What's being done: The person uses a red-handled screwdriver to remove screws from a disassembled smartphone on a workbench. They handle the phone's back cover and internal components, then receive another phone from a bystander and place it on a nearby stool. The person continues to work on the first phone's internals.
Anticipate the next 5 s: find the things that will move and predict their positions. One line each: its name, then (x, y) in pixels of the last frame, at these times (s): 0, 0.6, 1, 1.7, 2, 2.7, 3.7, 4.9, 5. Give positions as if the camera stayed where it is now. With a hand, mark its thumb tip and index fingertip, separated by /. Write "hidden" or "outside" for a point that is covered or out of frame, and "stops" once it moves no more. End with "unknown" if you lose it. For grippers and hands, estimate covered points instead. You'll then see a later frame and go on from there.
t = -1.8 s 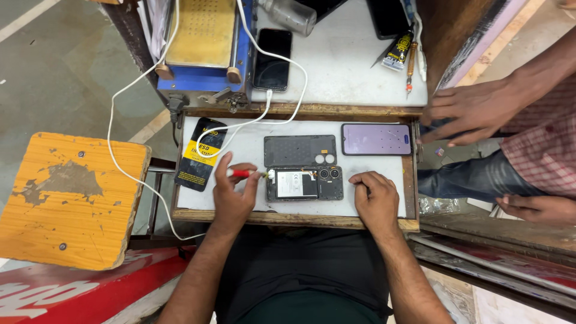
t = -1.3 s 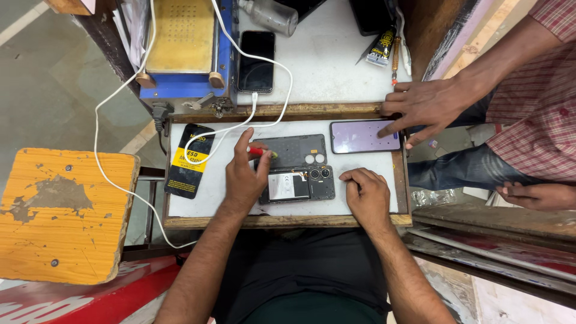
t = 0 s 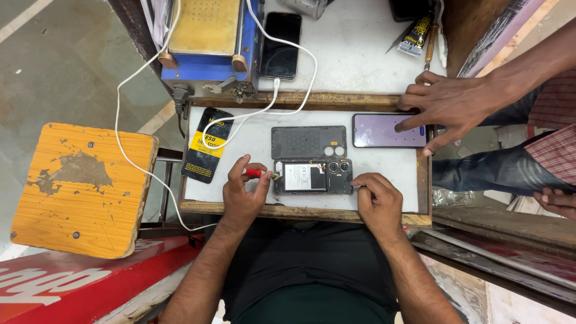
red-handled screwdriver: (257, 174) (267, 174) (283, 173) (282, 175) (281, 175) hidden (263, 170) (261, 181) (276, 183)
left hand: (269, 173)/(248, 157) (276, 175)/(263, 160) (283, 180)/(277, 173) (282, 175)/(282, 166) (278, 176)/(278, 165) (283, 173)/(270, 169) (276, 166)/(260, 154) (267, 183)/(261, 168) (268, 190)/(275, 176)
right hand: (367, 186)/(355, 181) (372, 178)/(366, 167) (436, 168)/(433, 159) (362, 188)/(360, 178) (413, 185)/(457, 158) (337, 224)/(342, 222) (284, 185)/(285, 176) (306, 203)/(301, 196) (304, 205)/(300, 197)

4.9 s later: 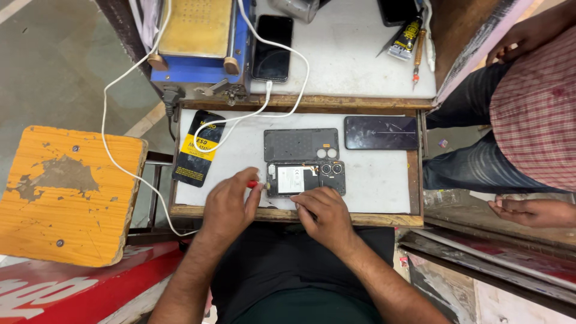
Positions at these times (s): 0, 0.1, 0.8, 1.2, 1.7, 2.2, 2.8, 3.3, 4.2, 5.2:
red-handled screwdriver: (255, 184) (270, 186) (263, 178) (273, 190) (271, 187) (264, 185) (240, 178) (254, 190) hidden (262, 193)
left hand: (260, 186)/(254, 171) (262, 193)/(269, 180) (269, 182)/(257, 166) (267, 190)/(274, 177) (267, 189)/(280, 174) (267, 192)/(271, 170) (253, 176)/(232, 158) (264, 191)/(254, 171) (272, 203)/(279, 188) (266, 197)/(261, 183)
right hand: (300, 206)/(295, 198) (298, 208)/(294, 200) (283, 194)/(279, 186) (282, 196)/(279, 185) (334, 168)/(334, 145) (281, 192)/(274, 167) (276, 177)/(277, 173) (304, 171)/(301, 164) (450, 205)/(442, 131) (342, 195)/(335, 183)

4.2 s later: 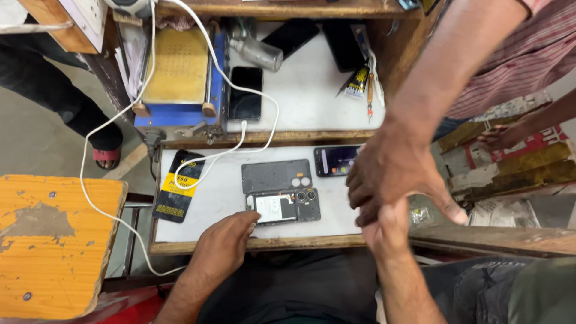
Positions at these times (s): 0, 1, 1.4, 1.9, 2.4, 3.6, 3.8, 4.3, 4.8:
red-handled screwdriver: hidden (240, 221) (242, 222) (245, 223) (247, 224) (234, 219) (223, 220) (219, 212) (225, 222)
left hand: (251, 230)/(256, 215) (245, 226)/(240, 212) (252, 224)/(246, 216) (249, 221)/(239, 211) (249, 225)/(243, 214) (246, 220)/(234, 204) (237, 222)/(222, 206) (231, 211)/(213, 197) (237, 222)/(224, 206)
right hand: (396, 213)/(387, 154) (315, 218)/(308, 207) (273, 242)/(265, 230) (271, 241)/(266, 229) (273, 240)/(269, 220) (257, 230)/(254, 219) (251, 229)/(252, 224) (270, 188)/(266, 179) (268, 234)/(260, 224)

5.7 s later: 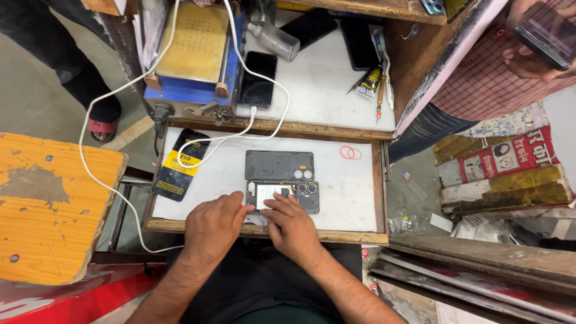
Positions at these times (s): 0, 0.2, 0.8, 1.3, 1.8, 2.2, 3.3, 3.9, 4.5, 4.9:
red-handled screwdriver: (244, 206) (246, 206) (240, 204) (239, 203) (213, 198) (207, 196) (205, 195) (217, 204) (225, 206) (228, 206)
left hand: (250, 210)/(241, 197) (250, 212)/(238, 204) (246, 209)/(238, 192) (247, 208)/(238, 192) (224, 197)/(203, 174) (218, 194)/(197, 173) (216, 194)/(194, 175) (228, 203)/(206, 183) (235, 205)/(221, 187) (239, 205)/(226, 187)
right hand: (271, 222)/(263, 211) (271, 223)/(263, 211) (269, 222)/(263, 211) (269, 221)/(263, 210) (258, 218)/(255, 204) (251, 220)/(250, 215) (251, 216)/(250, 203) (350, 206)/(353, 201) (296, 213)/(293, 205) (256, 212)/(253, 203)

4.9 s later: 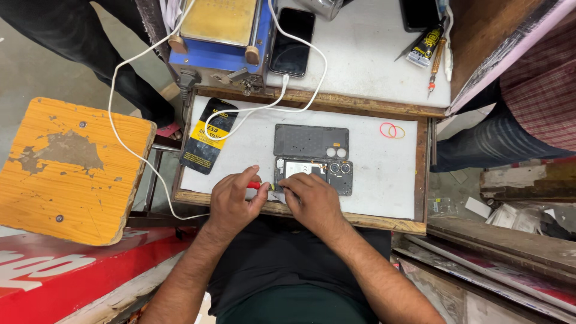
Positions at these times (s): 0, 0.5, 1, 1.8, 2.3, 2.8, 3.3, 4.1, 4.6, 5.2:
red-handled screwdriver: (256, 185) (257, 185) (258, 184) (227, 162) (224, 163) (229, 168) (262, 169) (316, 154) (335, 156) hidden
left hand: (267, 184)/(255, 165) (275, 201)/(292, 189) (269, 187)/(258, 165) (238, 159)/(215, 141) (234, 162)/(212, 144) (236, 167)/(216, 143) (272, 169)/(253, 140) (322, 160)/(321, 133) (331, 164)/(341, 136) (337, 159)/(343, 151)
right hand: (285, 192)/(282, 183) (284, 194)/(282, 186) (278, 193)/(281, 189) (275, 200)/(276, 193) (280, 182)/(280, 174) (341, 139)/(335, 133) (361, 174)/(355, 166) (349, 174)/(352, 166) (403, 168)/(378, 174) (364, 169)/(360, 171)

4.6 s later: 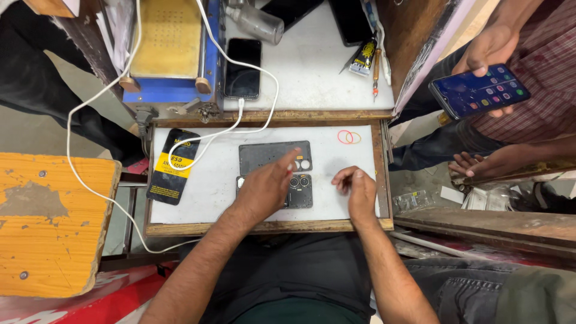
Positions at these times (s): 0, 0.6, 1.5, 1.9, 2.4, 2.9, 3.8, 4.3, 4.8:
red-handled screwdriver: (293, 168) hidden hidden hidden (293, 169) (288, 166) (278, 161) (255, 159) (240, 152)
left hand: (292, 176)/(295, 149) (296, 171)/(300, 162) (299, 167)/(287, 155) (297, 171)/(301, 163) (289, 171)/(296, 163) (297, 169)/(291, 157) (288, 165)/(279, 148) (262, 156)/(252, 147) (244, 145)/(222, 126)
right hand: (360, 169)/(339, 179) (324, 176)/(322, 178) (323, 178)/(320, 163) (365, 154)/(361, 145) (364, 154)/(373, 139) (422, 141)/(459, 113) (304, 182)/(302, 173) (292, 182)/(295, 171) (295, 167)/(296, 161)

